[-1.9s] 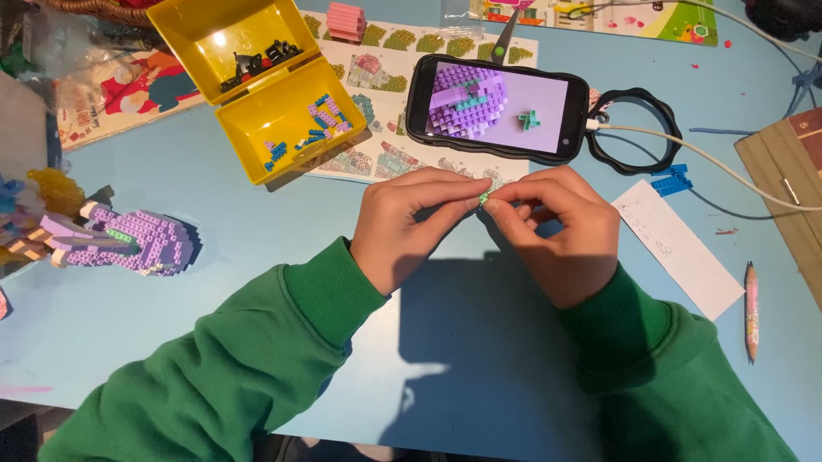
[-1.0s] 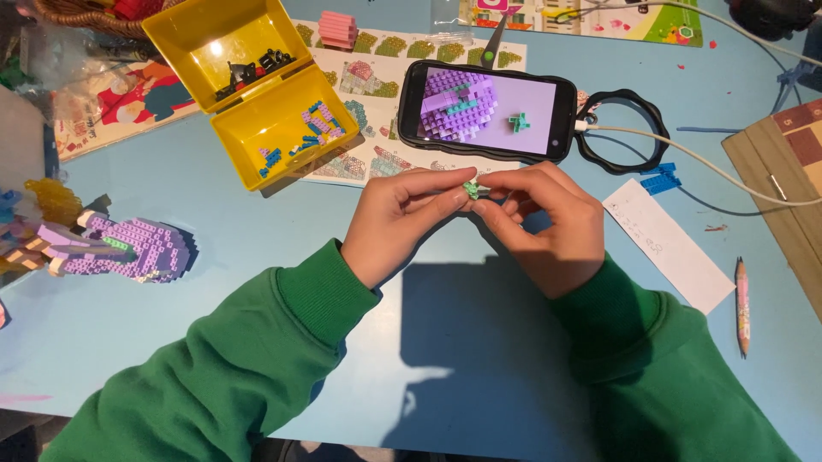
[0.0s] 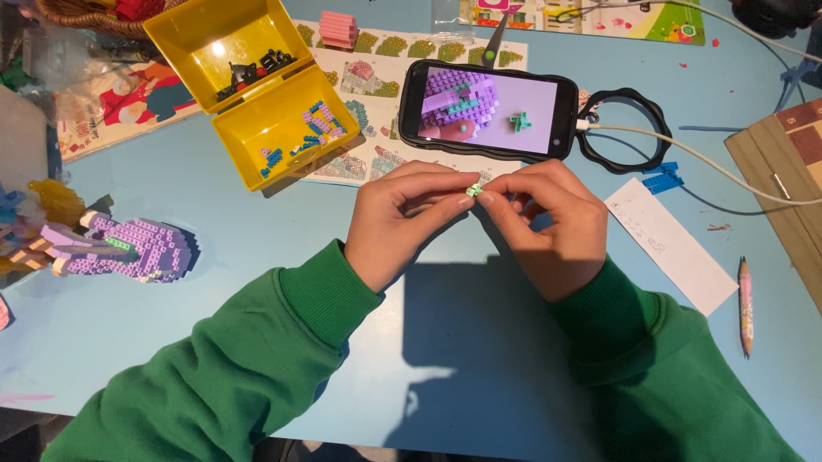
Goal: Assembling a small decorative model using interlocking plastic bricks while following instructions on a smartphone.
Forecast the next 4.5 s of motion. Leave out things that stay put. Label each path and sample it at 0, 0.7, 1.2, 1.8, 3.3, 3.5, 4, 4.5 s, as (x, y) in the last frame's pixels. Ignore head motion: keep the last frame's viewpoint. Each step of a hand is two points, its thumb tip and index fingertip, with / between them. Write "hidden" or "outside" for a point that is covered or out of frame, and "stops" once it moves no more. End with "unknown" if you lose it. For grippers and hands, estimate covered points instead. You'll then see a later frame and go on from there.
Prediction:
small green brick cluster: (474, 190) (472, 188) (464, 175) (465, 177) (462, 179) (461, 179) (464, 197) (467, 215)
left hand: (471, 199)/(470, 172) (469, 197)/(470, 174) (456, 184)/(463, 165) (456, 184)/(463, 161) (455, 189)/(462, 163) (455, 188)/(463, 161) (462, 218)/(468, 208) (129, 234)/outside
right hand: (487, 190)/(489, 188) (488, 189)/(487, 190) (494, 277)/(485, 251) (498, 207)/(493, 192) (490, 223)/(485, 214) (491, 222)/(486, 215) (499, 222)/(496, 217) (499, 226)/(498, 223)

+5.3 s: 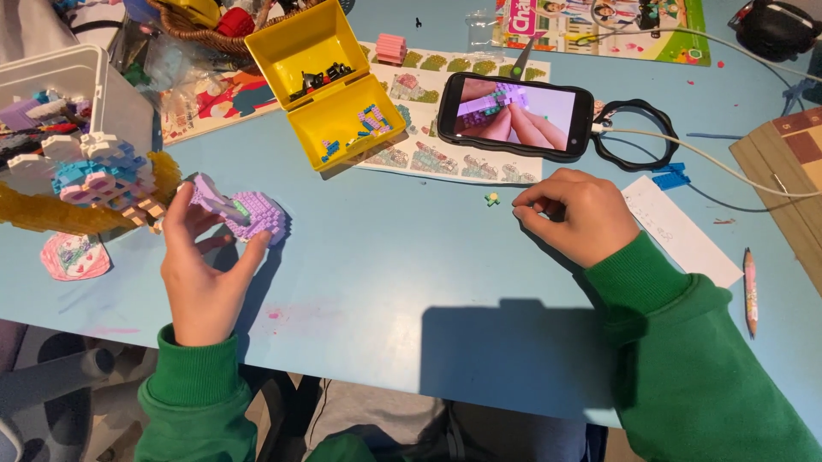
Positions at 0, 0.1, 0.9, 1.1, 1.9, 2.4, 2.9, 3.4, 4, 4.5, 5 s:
purple brick rabbit head: (249, 216) (276, 220) (443, 259) (443, 264) (442, 262) stops
left hand: (263, 234)/(189, 185) (291, 243)/(221, 186) (443, 295)/(408, 206) (456, 297)/(404, 204) (434, 289)/(397, 201) (442, 286)/(425, 218) (432, 288)/(429, 223) (445, 283)/(430, 222) (443, 287)/(427, 224) (429, 286)/(429, 222) (435, 284)/(428, 223)
right hand: (522, 212)/(518, 207) (523, 211)/(519, 206) (526, 210)/(520, 206) (527, 209)/(520, 206) (514, 209)/(514, 209) (461, 244)/(464, 237) (460, 245)/(462, 239) (459, 250)/(460, 244) (454, 252)/(453, 249) (460, 250)/(460, 242) (459, 247)/(460, 242)

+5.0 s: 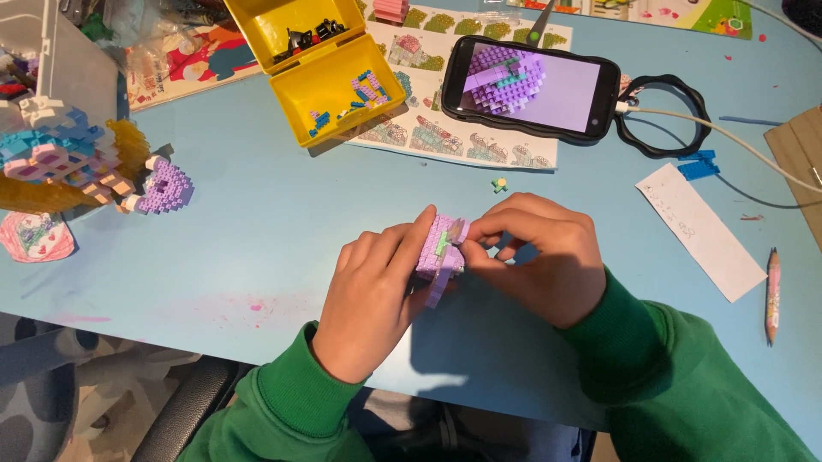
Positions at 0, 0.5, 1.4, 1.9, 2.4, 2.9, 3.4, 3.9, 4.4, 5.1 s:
small green brick cluster: (500, 185) (500, 185) (500, 185) (500, 185) (500, 185) (500, 185) (500, 185) (487, 208) stops
purple brick rabbit head: (442, 249) (441, 250) (433, 255) (424, 243) (422, 256) stops
left hand: (436, 279)/(431, 213) (436, 279)/(431, 210) (434, 279)/(432, 218) (429, 270)/(418, 220) (402, 274)/(410, 240) (403, 279)/(411, 238) (406, 278)/(414, 237) (410, 281)/(416, 233) (412, 280)/(420, 232) (417, 273)/(423, 233)
right hand: (466, 243)/(468, 238) (462, 242)/(466, 240) (468, 249)/(455, 229) (537, 198)/(532, 188) (512, 216)/(505, 211) (520, 195)/(511, 171) (501, 205)/(496, 177) (482, 210)/(471, 192) (491, 208)/(480, 193) (496, 212)/(481, 192)

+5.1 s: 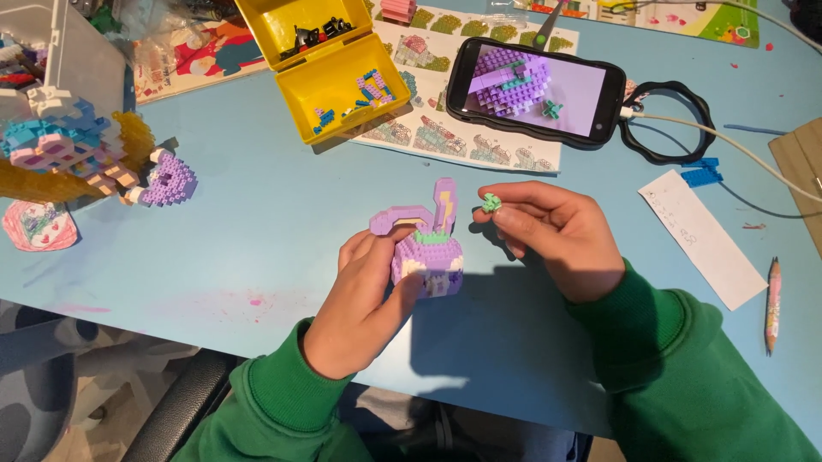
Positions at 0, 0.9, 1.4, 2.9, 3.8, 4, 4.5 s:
small green brick cluster: (491, 203) (473, 216) (466, 220) (468, 219) (514, 180) (517, 182) (545, 225)
purple brick rabbit head: (428, 255) (435, 249) (436, 249) (437, 248) (422, 201) (416, 180) (416, 180)
left hand: (417, 272)/(424, 232) (443, 281)/(430, 228) (445, 280)/(430, 232) (452, 283)/(427, 229) (416, 234)/(402, 178) (420, 232)/(380, 141) (547, 251)/(557, 198)
right hand: (498, 214)/(483, 193) (476, 230)/(473, 200) (477, 226)/(475, 206) (476, 231)/(477, 212) (527, 187)/(513, 175) (528, 192)/(506, 182) (554, 225)/(540, 236)

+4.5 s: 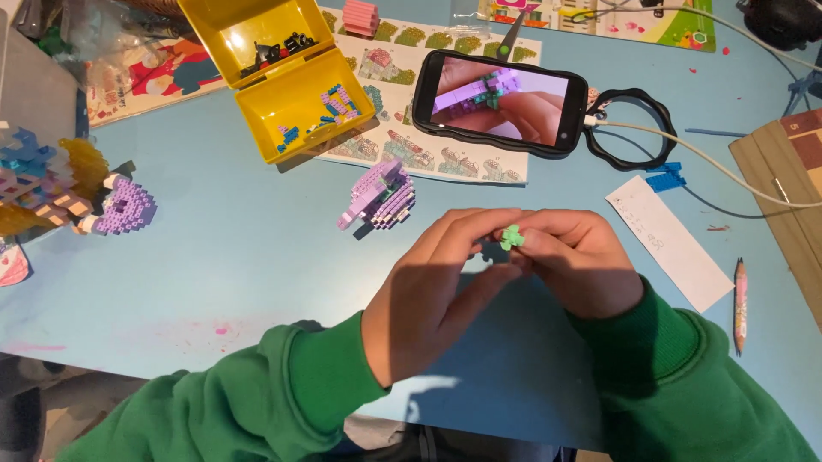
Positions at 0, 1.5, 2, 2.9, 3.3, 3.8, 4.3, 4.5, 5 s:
small green brick cluster: (511, 237) (498, 213) (498, 214) (501, 220) (500, 219) (504, 213) (504, 214) (499, 214) (485, 210)
left hand: (508, 269)/(516, 215) (493, 224)/(506, 215) (495, 224)/(505, 219) (500, 213)/(513, 232) (503, 230)/(498, 235) (489, 220)/(496, 222) (491, 243)/(488, 219) (434, 312)/(409, 311) (394, 234)/(414, 166)
right hand: (521, 237)/(509, 249) (525, 208)/(522, 204) (515, 215)/(511, 212) (517, 224)/(510, 213) (501, 236)/(504, 211) (508, 228)/(503, 205) (514, 220)/(495, 205) (510, 219)/(485, 215) (489, 222)/(488, 199)

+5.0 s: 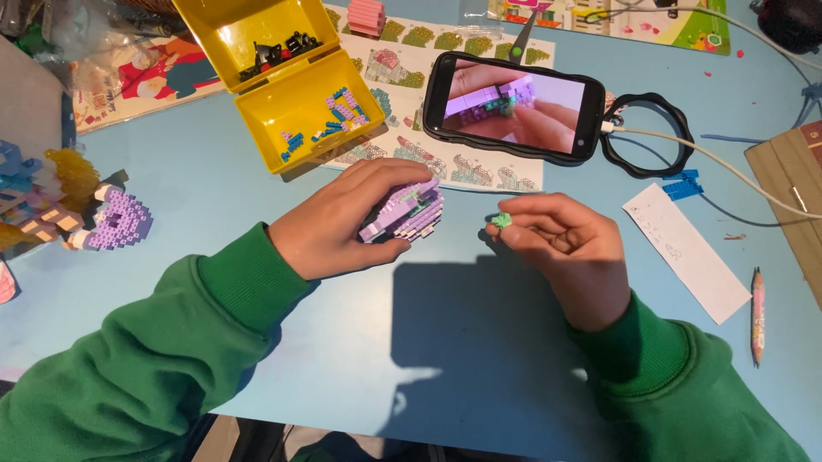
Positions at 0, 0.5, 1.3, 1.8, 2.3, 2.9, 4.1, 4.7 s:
small green brick cluster: (501, 221) (500, 211) (497, 201) (494, 205) (491, 208) (493, 210) (490, 216) (488, 218)
purple brick rabbit head: (408, 210) (466, 215) (466, 216) (466, 216) (465, 217) (465, 218) (468, 233) (464, 229)
left hand: (405, 246)/(427, 175) (473, 264)/(475, 176) (463, 252)/(474, 178) (467, 253)/(474, 180) (464, 250)/(475, 180) (461, 259)/(475, 181) (477, 277)/(481, 202) (469, 262)/(473, 197)
right hand: (506, 234)/(503, 208) (507, 224)/(504, 205) (501, 210)/(504, 191) (491, 216)/(499, 194) (493, 216)/(497, 203) (502, 210)/(498, 198) (502, 214)/(495, 206) (485, 228)/(491, 210)

